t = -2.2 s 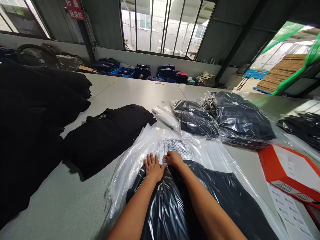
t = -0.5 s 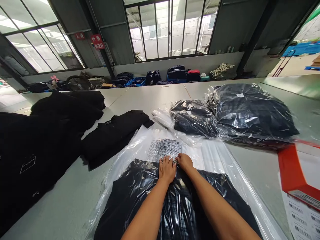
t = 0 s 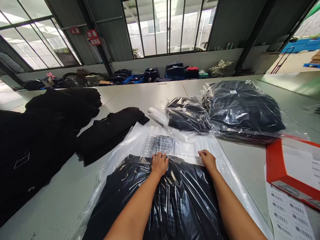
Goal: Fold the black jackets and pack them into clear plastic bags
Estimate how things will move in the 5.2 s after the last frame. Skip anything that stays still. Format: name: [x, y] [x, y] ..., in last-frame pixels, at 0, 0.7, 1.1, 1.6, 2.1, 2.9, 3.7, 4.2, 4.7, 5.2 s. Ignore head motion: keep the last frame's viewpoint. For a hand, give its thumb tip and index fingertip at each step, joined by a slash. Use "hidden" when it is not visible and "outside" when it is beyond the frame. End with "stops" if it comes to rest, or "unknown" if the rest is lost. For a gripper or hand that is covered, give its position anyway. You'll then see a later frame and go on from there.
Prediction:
thin clear adhesive backing strip: hidden hidden hidden hidden [219, 156] [209, 164] [265, 168] [248, 169] hidden hidden
left hand: [168, 159]/[166, 154] [187, 162]/[185, 160] [186, 163]/[185, 157] [186, 163]/[184, 157] [186, 163]/[184, 157] [211, 174]/[206, 163] [210, 173]/[205, 163] [210, 170]/[205, 161] [208, 171]/[208, 169] [208, 173]/[209, 169]
right hand: [197, 152]/[197, 154] [204, 153]/[205, 151] [191, 157]/[190, 158] [193, 157]/[192, 158] [228, 152]/[223, 153] [209, 162]/[211, 164] [278, 167]/[282, 173] [250, 172]/[245, 168] [237, 174]/[232, 174] [226, 168]/[229, 171]

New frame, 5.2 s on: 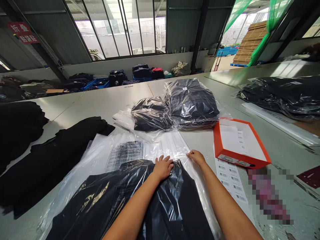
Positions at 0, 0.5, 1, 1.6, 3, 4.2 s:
black jacket in clear plastic bag: [135, 204] [134, 205] [135, 206] [136, 207] [140, 214] [137, 211]
left hand: [172, 164]/[173, 160] [157, 155]/[159, 149] [150, 151]/[152, 153] [151, 160]/[157, 158] [148, 161]/[152, 157] [133, 162]/[138, 163]
right hand: [187, 154]/[189, 156] [186, 153]/[188, 155] [187, 153]/[188, 156] [187, 154]/[188, 156] [182, 166]/[186, 167] [149, 167]/[153, 162]

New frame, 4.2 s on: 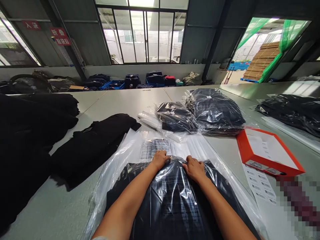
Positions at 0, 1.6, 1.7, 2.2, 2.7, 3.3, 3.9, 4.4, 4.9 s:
black jacket in clear plastic bag: [176, 201] [177, 199] [178, 199] [177, 193] [174, 192] [174, 192] [176, 191] [176, 193] [176, 201]
left hand: [167, 158]/[170, 160] [145, 160]/[149, 160] [137, 160]/[143, 157] [122, 158]/[122, 152] [124, 155]/[123, 156] [116, 161]/[119, 159] [141, 164]/[138, 158] [133, 163]/[123, 159] [144, 164]/[143, 159]
right hand: [184, 164]/[186, 160] [149, 163]/[155, 157] [147, 163]/[153, 158] unknown

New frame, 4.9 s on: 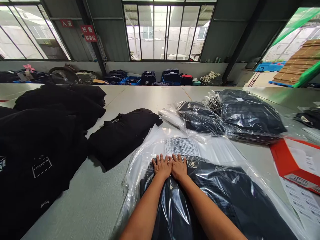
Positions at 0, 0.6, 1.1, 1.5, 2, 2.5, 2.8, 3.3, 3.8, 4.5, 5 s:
black jacket in clear plastic bag: [205, 201] [202, 209] [200, 206] [198, 205] [201, 205] [197, 201] [198, 198] [224, 209] [225, 165] [210, 179] [212, 178]
left hand: [171, 160]/[167, 155] [170, 163]/[168, 158] [197, 170]/[192, 161] [195, 171]/[189, 159] [194, 170]/[190, 161] [192, 162]/[190, 163] [182, 163]/[177, 158] [195, 153]/[194, 149] [200, 164]/[206, 160] [189, 174]/[182, 156] [179, 155]/[172, 144]
right hand: [170, 162]/[169, 156] [203, 162]/[210, 161] [205, 165]/[206, 160] [233, 171]/[232, 166] [236, 172]/[239, 167] [227, 164]/[221, 158] [222, 168]/[219, 166] [260, 172]/[257, 173] [285, 176]/[272, 173] [206, 174]/[205, 162] [184, 156]/[185, 145]

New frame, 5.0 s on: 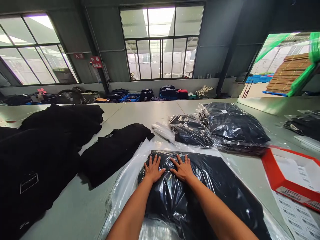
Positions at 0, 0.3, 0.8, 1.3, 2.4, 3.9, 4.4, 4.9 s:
black jacket in clear plastic bag: [198, 192] [200, 190] [201, 186] [192, 192] [192, 193] [186, 180] [187, 178] [210, 172]
right hand: [170, 169]/[171, 158] [170, 171]/[171, 161] [170, 172]/[171, 162] [193, 170]/[192, 160] [204, 175]/[204, 165] [204, 163]/[208, 167] [197, 156]/[198, 156] [216, 146]/[213, 144]

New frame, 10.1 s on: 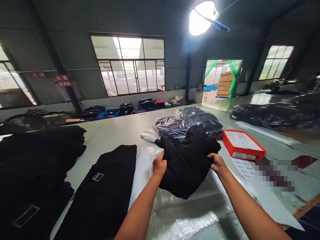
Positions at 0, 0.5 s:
folded black jacket: [187, 160] [189, 175]
left hand: [163, 162]/[165, 150] [154, 173]/[153, 171]

